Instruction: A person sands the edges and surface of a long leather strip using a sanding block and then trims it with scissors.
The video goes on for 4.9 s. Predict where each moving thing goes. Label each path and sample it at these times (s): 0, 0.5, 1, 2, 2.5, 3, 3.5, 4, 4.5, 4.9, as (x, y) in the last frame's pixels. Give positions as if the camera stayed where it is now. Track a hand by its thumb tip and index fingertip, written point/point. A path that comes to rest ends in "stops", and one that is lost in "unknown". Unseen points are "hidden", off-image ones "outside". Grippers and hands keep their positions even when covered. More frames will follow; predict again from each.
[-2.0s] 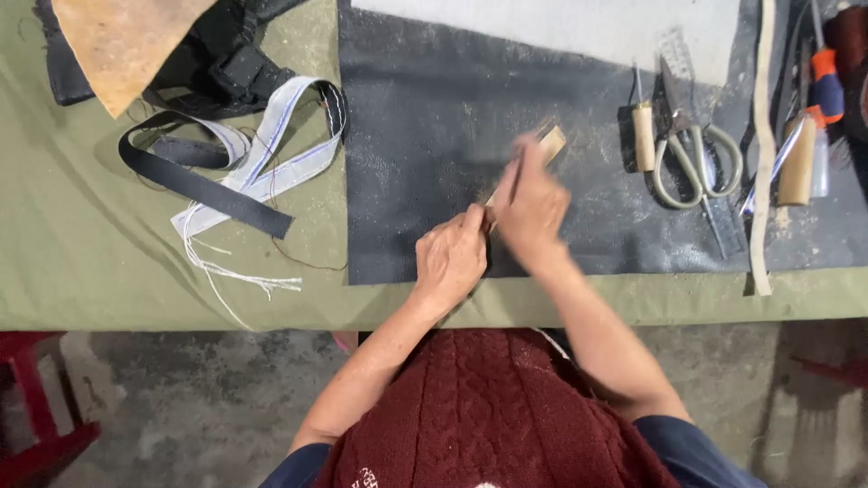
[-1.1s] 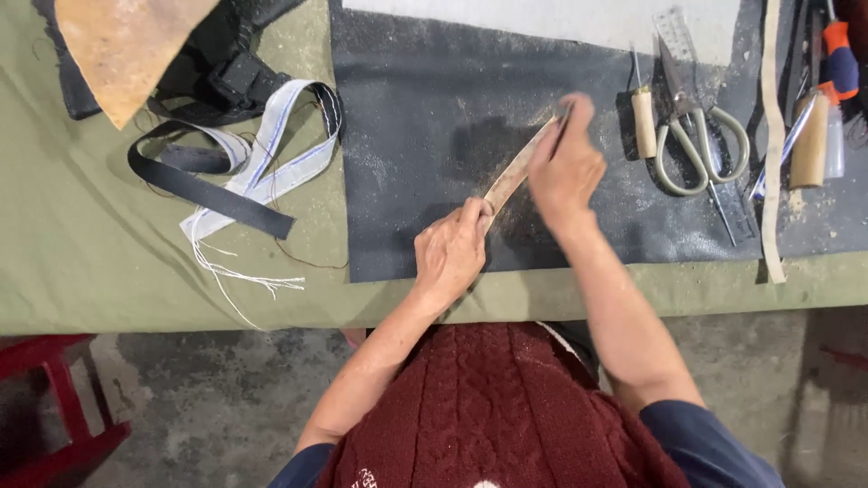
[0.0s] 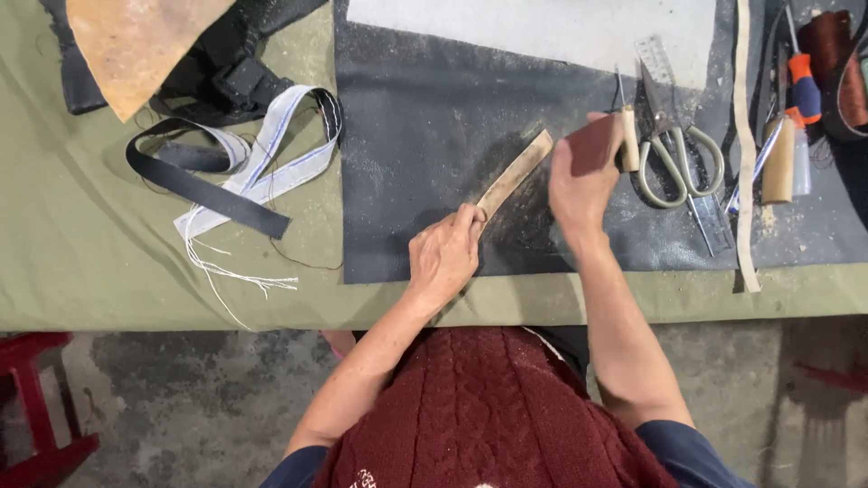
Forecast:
reddish-brown sanding block: (591, 146) (545, 159) (503, 210) (548, 159) (541, 184) (518, 218) (506, 224) (520, 204) (529, 190) (523, 197)
right hand: (564, 143)/(588, 117) (523, 157)/(537, 147) (488, 206)/(489, 197) (526, 166)/(545, 163) (517, 187)/(528, 177) (489, 217)/(497, 212) (488, 224)/(500, 229) (491, 210)/(502, 194) (506, 189)/(514, 174) (494, 198)/(505, 184)

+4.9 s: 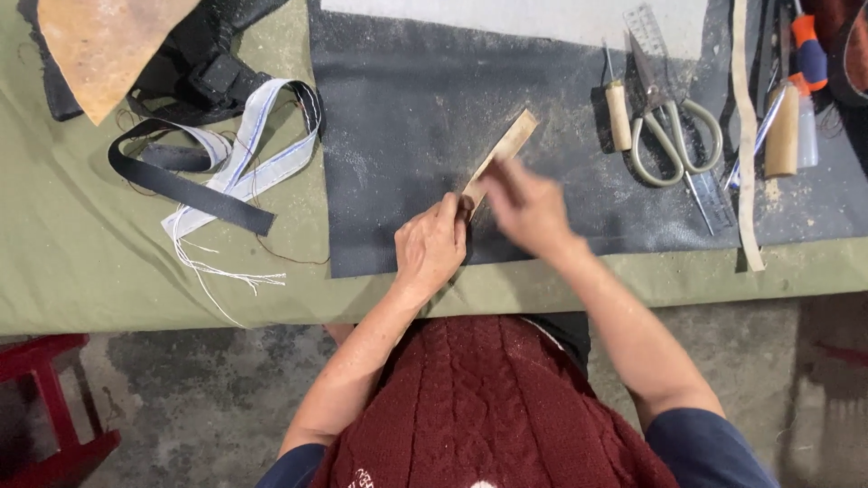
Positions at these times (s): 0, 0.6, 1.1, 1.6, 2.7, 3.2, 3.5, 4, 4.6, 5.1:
long tan leather strip: (475, 191) (475, 192) (471, 195) (483, 178) (481, 248) (479, 285) (474, 279) (477, 249) (474, 244) (476, 240)
reddish-brown sanding block: (506, 183) (528, 133) (500, 180) (484, 212) (593, 215) (584, 213) (573, 208) (546, 195) (555, 186) (512, 236)
left hand: (458, 218)/(458, 215) (459, 216)/(462, 213) (456, 221)/(456, 215) (459, 217)/(459, 214) (475, 259)/(475, 243) (480, 295)/(463, 275) (478, 302)/(459, 281) (468, 261)/(466, 247) (468, 252)/(464, 240) (468, 250)/(463, 240)
right hand: (476, 185)/(486, 171) (502, 135)/(528, 114) (474, 180)/(492, 188) (465, 198)/(473, 196) (561, 208)/(564, 215) (551, 208)/(556, 216) (544, 206)/(550, 219) (518, 197)/(534, 187) (532, 189)/(536, 174) (491, 240)/(501, 241)

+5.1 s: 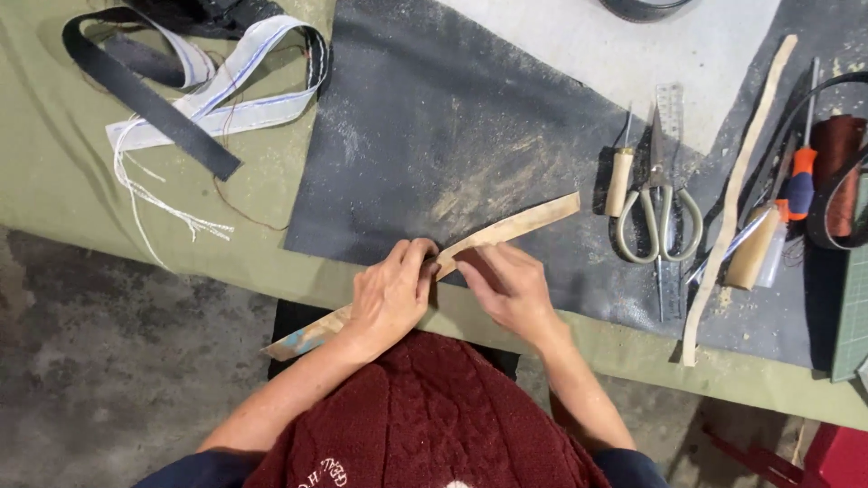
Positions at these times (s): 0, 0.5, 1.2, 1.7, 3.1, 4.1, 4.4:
long tan leather strip: (445, 260) (447, 269) (447, 266) (442, 280) (443, 295) stops
reddish-brown sanding block: (481, 268) (509, 248) (551, 273) (549, 280) (540, 236) (540, 227) (519, 242)
left hand: (434, 268)/(432, 256) (436, 273)/(435, 262) (435, 268)/(433, 258) (458, 295)/(441, 261) (444, 287)/(445, 305) stops
right hand: (459, 266)/(468, 270) (480, 243)/(494, 230) (541, 265)/(549, 269) (545, 272)/(549, 278) (514, 224)/(538, 204) (532, 212)/(552, 196) (503, 232)/(528, 211)

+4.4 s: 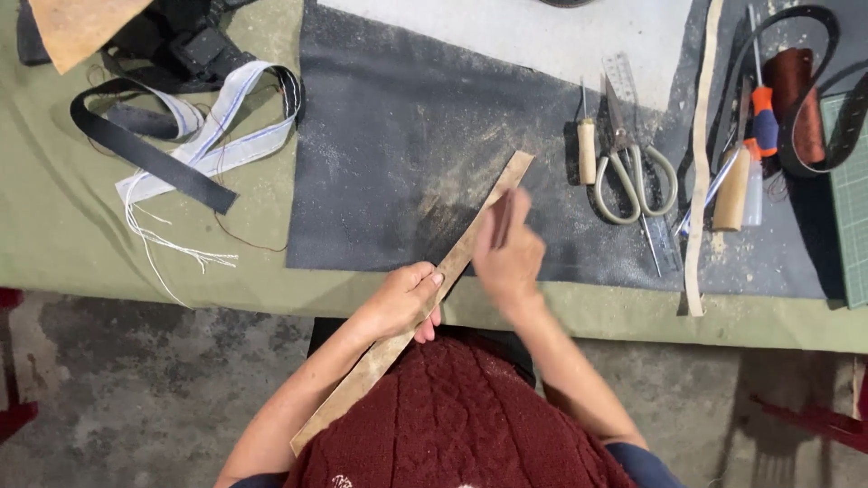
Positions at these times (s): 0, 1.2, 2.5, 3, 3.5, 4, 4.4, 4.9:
reddish-brown sanding block: (500, 220) (525, 182) (518, 151) (523, 166) (490, 207) (479, 226) (496, 185) (504, 198)
right hand: (484, 213)/(502, 190) (501, 180)/(527, 159) (508, 150)/(520, 124) (508, 161)/(517, 139) (472, 200)/(486, 180) (460, 218)/(472, 200) (472, 181)/(500, 156) (480, 193)/(508, 174)

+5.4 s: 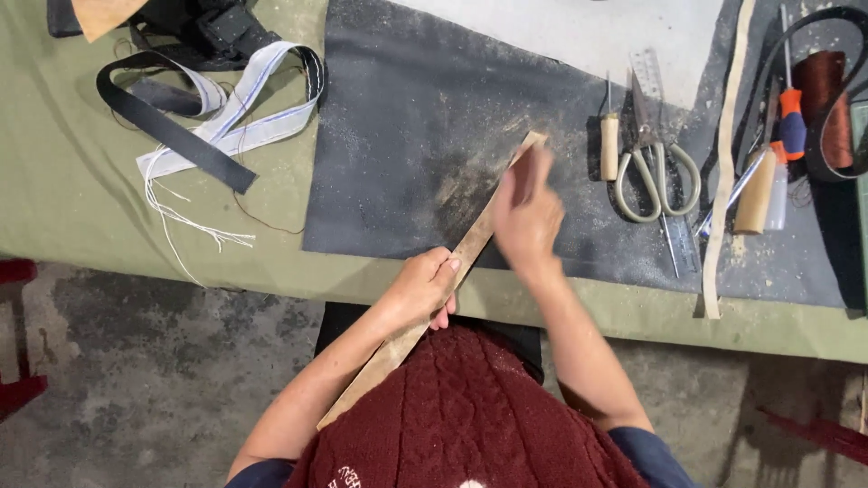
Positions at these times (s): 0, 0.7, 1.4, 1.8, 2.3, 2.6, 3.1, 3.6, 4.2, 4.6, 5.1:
reddish-brown sanding block: (522, 176) (535, 177) (546, 162) (560, 155) (547, 151) (544, 167) (535, 149) (543, 151) (543, 132) (540, 155) (546, 150)
right hand: (501, 175)/(522, 151) (515, 174)/(535, 155) (528, 161)/(549, 139) (542, 157)/(560, 130) (528, 152)/(546, 125) (531, 165)/(549, 144) (523, 147)/(540, 122) (530, 149)/(544, 128) (524, 136)/(545, 110) (519, 154)/(546, 128) (527, 149)/(549, 124)

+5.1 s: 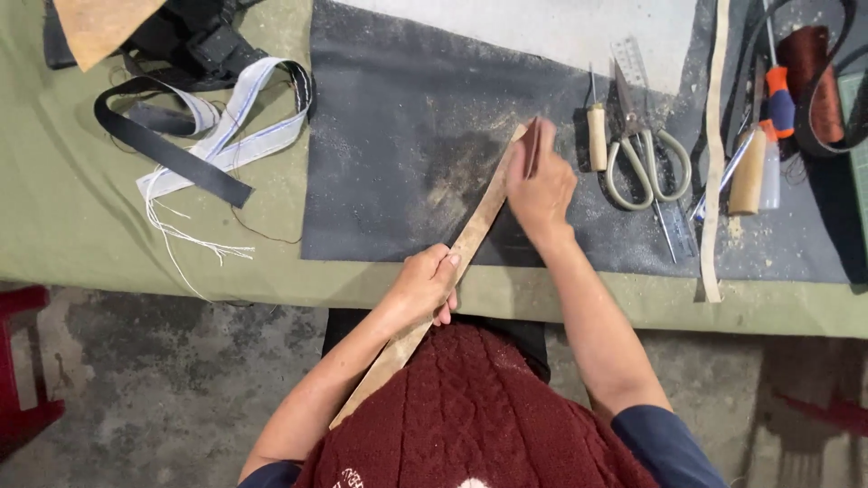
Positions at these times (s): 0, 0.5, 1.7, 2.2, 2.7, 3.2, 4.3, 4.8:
reddish-brown sanding block: (532, 146) (532, 157) (499, 207) (495, 207) (499, 207) (494, 207) (535, 147) (535, 146)
right hand: (513, 147)/(533, 120) (513, 158)/(527, 139) (476, 205)/(498, 185) (480, 202)/(497, 182) (481, 204)/(500, 183) (475, 207)/(494, 185) (523, 146)/(539, 129) (524, 144)/(538, 127)

